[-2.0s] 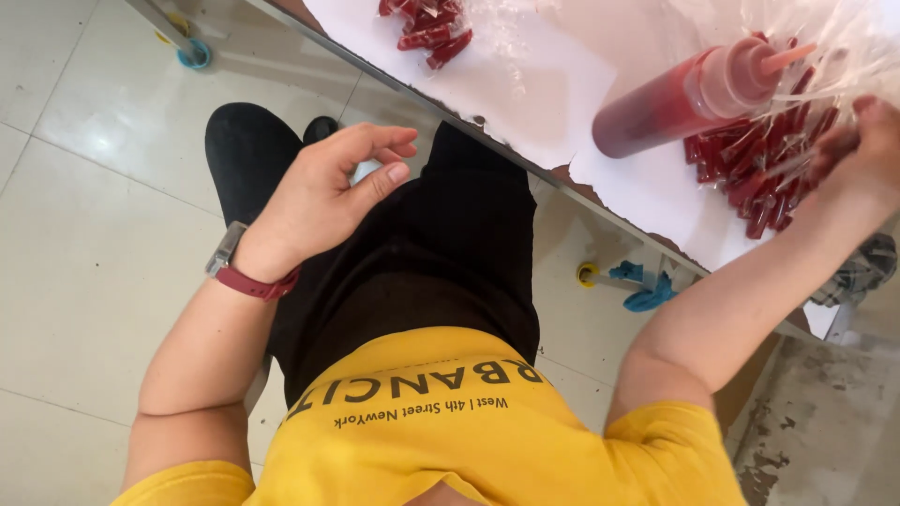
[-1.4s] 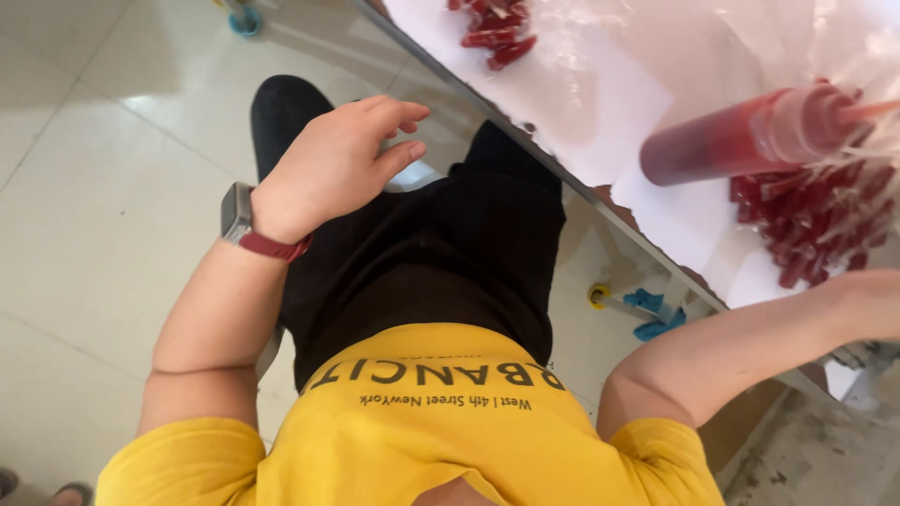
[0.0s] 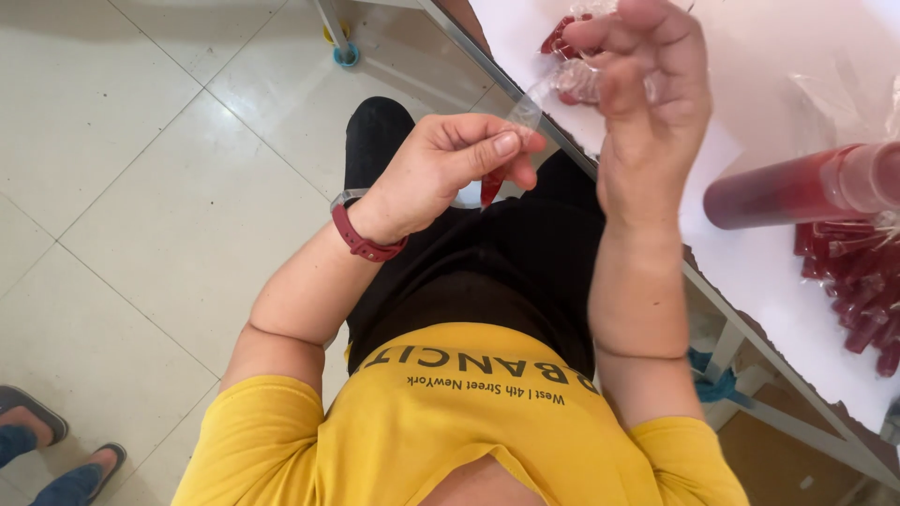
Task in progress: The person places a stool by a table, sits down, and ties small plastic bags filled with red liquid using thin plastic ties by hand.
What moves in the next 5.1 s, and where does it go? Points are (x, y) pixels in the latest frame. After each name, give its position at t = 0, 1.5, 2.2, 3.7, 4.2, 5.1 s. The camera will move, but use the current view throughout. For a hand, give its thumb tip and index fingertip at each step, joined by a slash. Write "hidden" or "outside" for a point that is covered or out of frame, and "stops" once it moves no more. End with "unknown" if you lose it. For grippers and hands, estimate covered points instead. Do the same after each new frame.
small plastic bag of red liquid: (512, 138) (529, 170) (557, 182) (502, 139) (496, 127) (530, 234)
left hand: (510, 139)/(537, 146) (511, 153)/(552, 163) (543, 192)/(557, 206) (510, 198)/(508, 181) (500, 174)/(507, 166) (504, 260)/(495, 262)
right hand: (599, 78)/(605, 40) (561, 113)/(538, 128) (603, 112)/(588, 123) (531, 184)/(499, 178) (505, 199)/(504, 176) (556, 221)/(577, 220)

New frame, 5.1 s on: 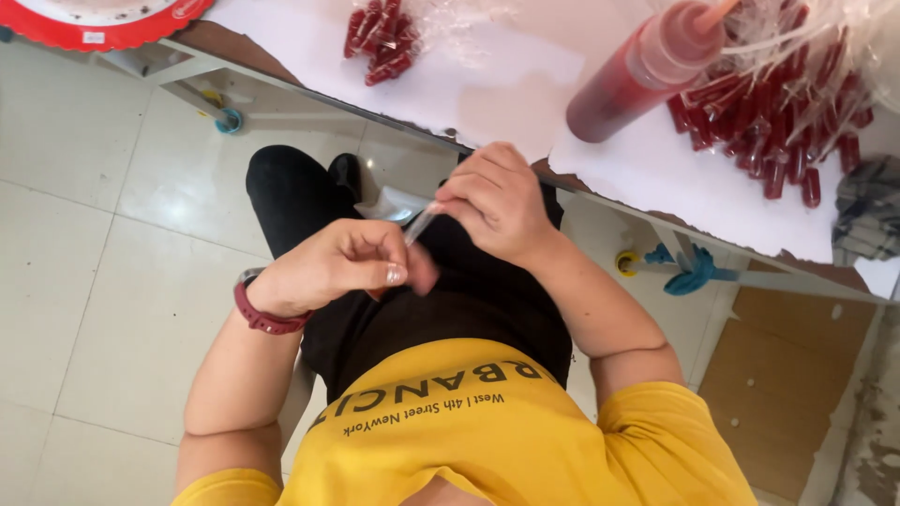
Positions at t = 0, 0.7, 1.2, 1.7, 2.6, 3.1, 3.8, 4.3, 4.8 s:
small plastic bag of red liquid: (413, 232) (465, 208) (417, 130) (418, 131) (430, 211) (498, 188) (411, 116) (418, 176) (438, 153)
left hand: (400, 266)/(395, 271) (434, 205)/(439, 208) (382, 145)/(411, 135) (415, 148)/(425, 151) (415, 194)/(408, 205) (481, 201)/(453, 199) (386, 110)/(386, 94) (415, 147)/(418, 134) (426, 166)/(432, 161)
right hand: (433, 209)/(449, 199) (605, 181)/(624, 172) (395, 160)/(396, 147) (431, 152)/(430, 145) (516, 206)/(492, 222) (592, 129)/(563, 158) (511, 135)/(491, 140) (461, 141)/(455, 113) (444, 159)/(446, 157)

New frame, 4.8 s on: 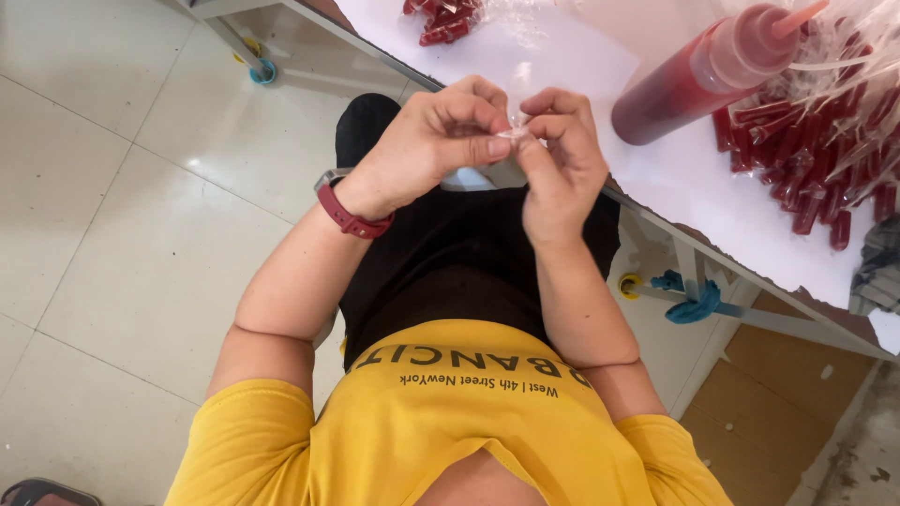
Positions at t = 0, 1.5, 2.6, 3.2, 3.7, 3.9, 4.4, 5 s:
small plastic bag of red liquid: (515, 132) (549, 162) (643, 267) hidden hidden hidden hidden hidden
left hand: (502, 142)/(509, 138) (530, 165)/(530, 176) (587, 277)/(600, 273) (511, 144)/(528, 107) (503, 127)/(513, 89) (503, 133)/(515, 86) (493, 126)/(501, 83) (390, 68)/(380, 41)
right hand: (516, 140)/(520, 138) (623, 126)/(614, 123) (815, 242)/(802, 241) outside (744, 59)/(758, 46) (707, 79)/(715, 63) (829, 94)/(854, 71) (741, 125)/(753, 117)

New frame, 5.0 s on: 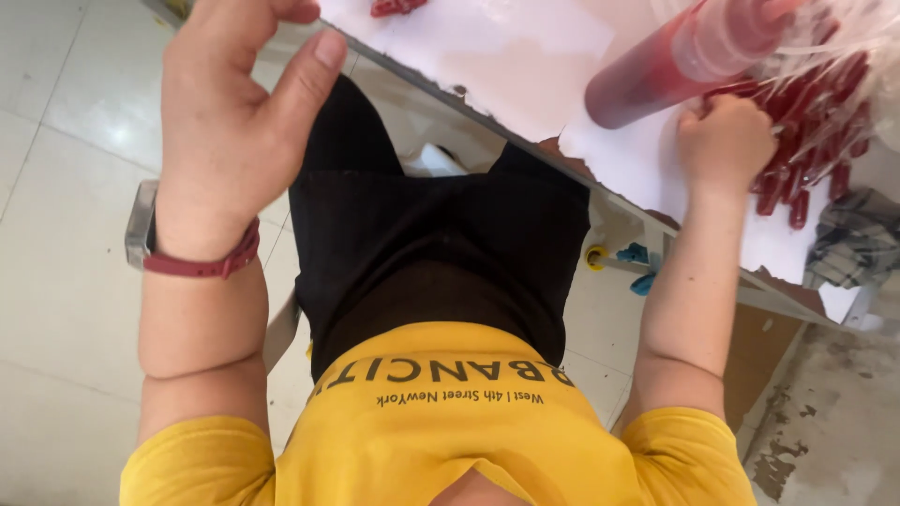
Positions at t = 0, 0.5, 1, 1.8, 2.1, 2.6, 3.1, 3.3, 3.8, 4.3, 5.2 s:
small plastic bag of red liquid: hidden hidden hidden (431, 39) (428, 126) (468, 170) (482, 174) (497, 170) (436, 130) (421, 133) (399, 128)
left hand: (324, 57)/(309, 24) (316, 63)/(302, 32) (286, 43)/outside (416, 85)/(414, 37) (432, 97)/(453, 90) (451, 135)/(497, 150) (478, 173)/(510, 179) (492, 183)/(512, 196) (405, 113)/(437, 142) (426, 135)/(439, 133) (361, 127)/(368, 120)
right hand: (697, 116)/(708, 107) (866, 88)/(882, 83) (548, 98)/(558, 76) (445, 32)/outside (475, 71)/outside (519, 89)/(495, 90) (517, 102)/(501, 123) (547, 104)/(532, 123) (479, 138)/(427, 154) (476, 152)/(411, 146) (412, 144)/(411, 129)

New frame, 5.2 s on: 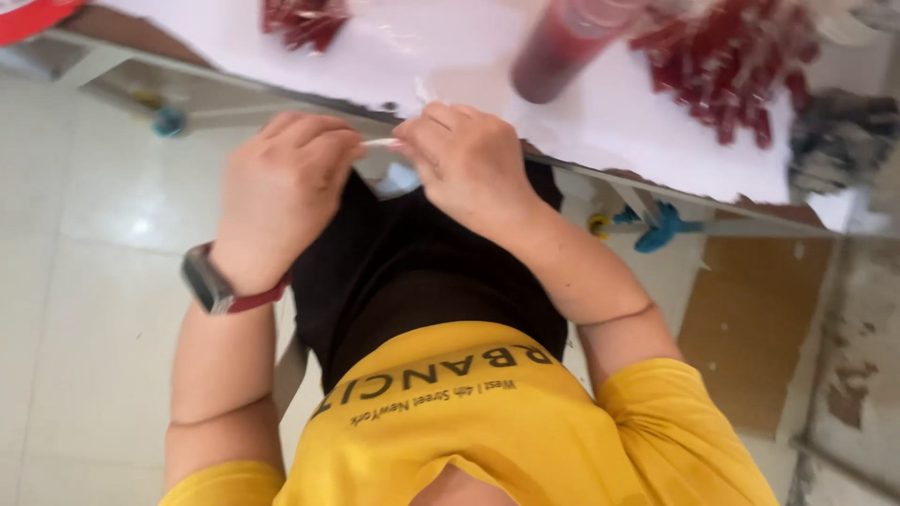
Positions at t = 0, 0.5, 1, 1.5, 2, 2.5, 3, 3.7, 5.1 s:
small plastic bag of red liquid: (380, 143) (441, 174) (434, 159) (409, 103) (421, 130) (417, 137) (430, 152) (460, 150) (411, 139)
left hand: (346, 148)/(350, 141) (438, 173)/(445, 178) (393, 170)/(404, 170) (388, 94)/(423, 103) (405, 126)/(420, 133) (418, 123)/(411, 120) (427, 144)/(401, 156) (449, 172)/(449, 142) (404, 121)/(396, 67)
right hand: (394, 155)/(391, 142) (503, 118)/(526, 111) (532, 133)/(556, 126) (383, 122)/(395, 99) (428, 124)/(433, 125) (424, 163)/(426, 165) (527, 160)/(506, 179) (568, 78)/(540, 97) (423, 129)/(429, 117)

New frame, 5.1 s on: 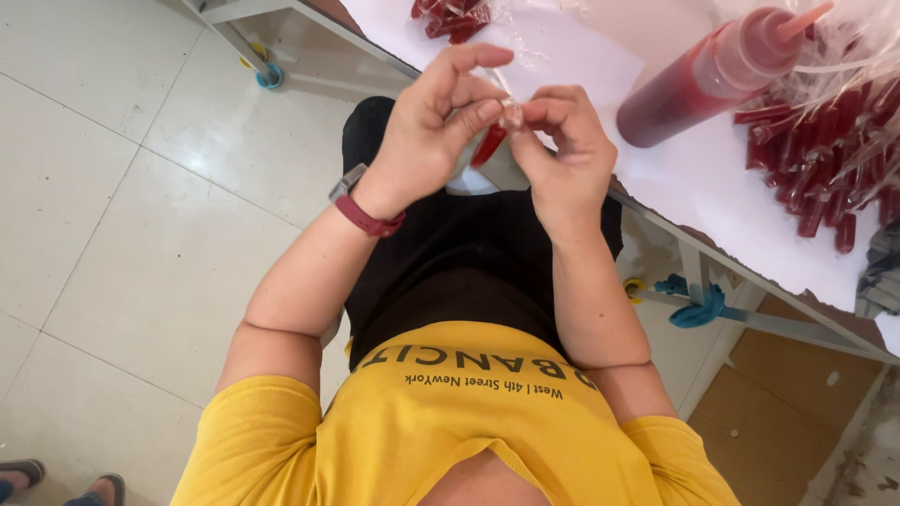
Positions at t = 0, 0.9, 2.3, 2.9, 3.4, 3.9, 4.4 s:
small plastic bag of red liquid: (499, 129) (516, 141) hidden hidden hidden hidden hidden
small plastic bag of red liquid: hidden hidden hidden (449, 33) (510, 102) (516, 136) (534, 146)
left hand: (498, 110)/(505, 58) (523, 125)/(537, 123) (379, 37)/(365, 1) (417, 67)/(410, 24) (503, 124)/(507, 112) (504, 131)/(532, 133) (529, 163)/(546, 170)
right hand: (510, 122)/(520, 112) (598, 106)/(588, 107) (831, 68)/(845, 72) (479, 46)/(488, 50) (492, 110)/(508, 87) (517, 97)/(504, 97) (556, 98)/(548, 108)

